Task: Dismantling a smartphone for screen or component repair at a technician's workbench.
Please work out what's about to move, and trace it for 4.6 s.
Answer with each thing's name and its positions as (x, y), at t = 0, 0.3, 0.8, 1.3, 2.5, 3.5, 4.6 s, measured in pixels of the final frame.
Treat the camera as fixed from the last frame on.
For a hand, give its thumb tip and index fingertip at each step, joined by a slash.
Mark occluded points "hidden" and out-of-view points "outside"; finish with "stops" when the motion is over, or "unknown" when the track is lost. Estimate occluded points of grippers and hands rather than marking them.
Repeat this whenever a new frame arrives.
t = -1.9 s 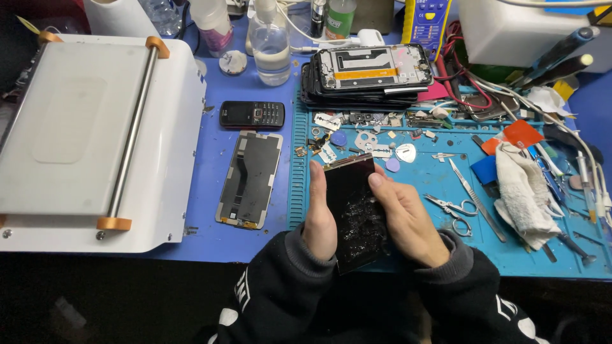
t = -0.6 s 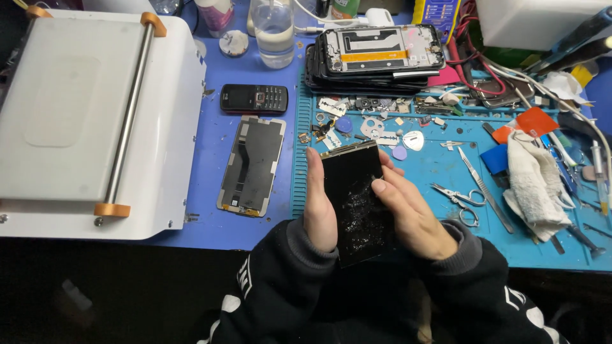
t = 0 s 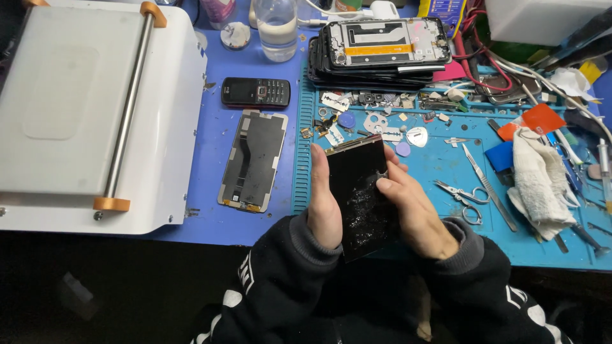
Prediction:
left hand: (306, 144)/(390, 151) (321, 150)/(390, 153) (306, 143)/(391, 153) (306, 141)/(387, 150) (313, 140)/(390, 150) (313, 155)/(386, 147) (316, 148)/(377, 139)
right hand: (369, 174)/(361, 142) (389, 166)/(365, 178) (374, 177)/(357, 156) (370, 172)/(357, 155) (385, 168)/(362, 169) (377, 165)/(377, 179) (387, 167)/(372, 169)

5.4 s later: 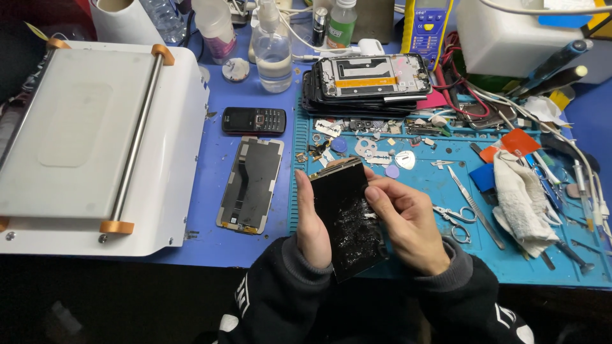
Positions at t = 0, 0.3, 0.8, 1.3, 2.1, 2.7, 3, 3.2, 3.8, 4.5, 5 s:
left hand: (297, 174)/(367, 173) (286, 177)/(359, 173) (301, 176)/(360, 169) (283, 175)/(357, 171) (286, 178)/(348, 168) (288, 178)/(363, 174) (278, 174)/(356, 171) (288, 177)/(363, 178) (277, 175)/(355, 171) (283, 178)/(355, 174) (288, 179)/(361, 176)
right hand: (368, 191)/(358, 199) (375, 190)/(358, 191) (364, 184)/(362, 197) (369, 196)/(355, 185) (361, 198)/(353, 206) (365, 186)/(358, 211) (367, 200)/(355, 207) (385, 189)/(368, 207) (375, 204)/(355, 203) (357, 199)/(349, 208) (360, 195)/(360, 213)

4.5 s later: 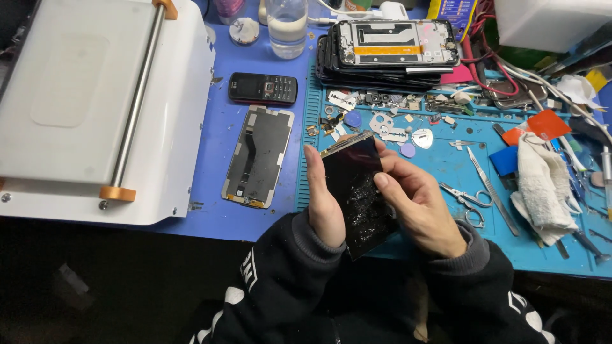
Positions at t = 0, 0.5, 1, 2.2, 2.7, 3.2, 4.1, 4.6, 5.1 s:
left hand: (297, 147)/(376, 146) (303, 148)/(383, 149) (312, 148)/(385, 145) (298, 145)/(379, 146) (308, 145)/(390, 150) (296, 146)/(376, 146) (293, 140)/(379, 140) (290, 144)/(367, 140) (298, 143)/(377, 145)
right hand: (376, 174)/(366, 184) (379, 170)/(377, 189) (395, 169)/(381, 183) (378, 173)/(373, 188) (382, 170)/(379, 196) (386, 175)/(374, 193) (389, 174)/(369, 183) (379, 171)/(368, 186) (380, 167)/(375, 190)

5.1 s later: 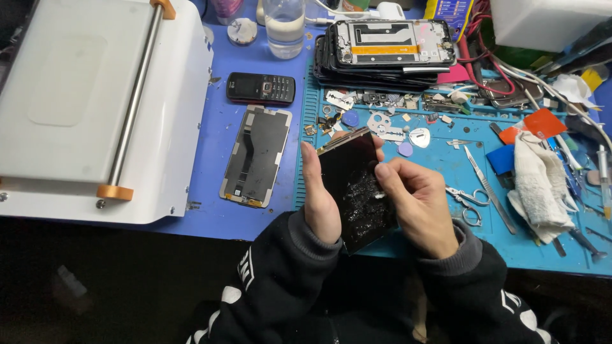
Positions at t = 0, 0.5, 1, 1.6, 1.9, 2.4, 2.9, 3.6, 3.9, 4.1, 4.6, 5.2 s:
left hand: (295, 142)/(375, 144) (281, 143)/(356, 137) (288, 143)/(365, 140) (296, 147)/(371, 141) (292, 147)/(367, 137) (303, 142)/(373, 135) (295, 141)/(380, 142) (297, 139)/(377, 144) (299, 143)/(378, 144) (295, 144)/(372, 144) (303, 145)/(374, 146) (304, 147)/(377, 146)
right hand: (378, 166)/(372, 189) (378, 178)/(361, 174) (377, 172)/(365, 185) (380, 167)/(371, 187) (376, 169)/(367, 181) (382, 161)/(367, 178) (376, 175)/(370, 176) (389, 187)/(375, 174) (383, 178)/(360, 183) (379, 183)/(358, 184) (383, 169)/(358, 175) (388, 171)/(363, 176)

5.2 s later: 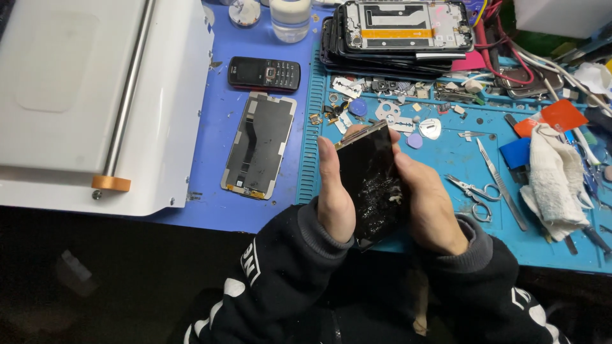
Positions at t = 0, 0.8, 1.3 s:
right hand: (399, 163)/(372, 168) (386, 162)/(359, 149) (400, 160)/(380, 173)

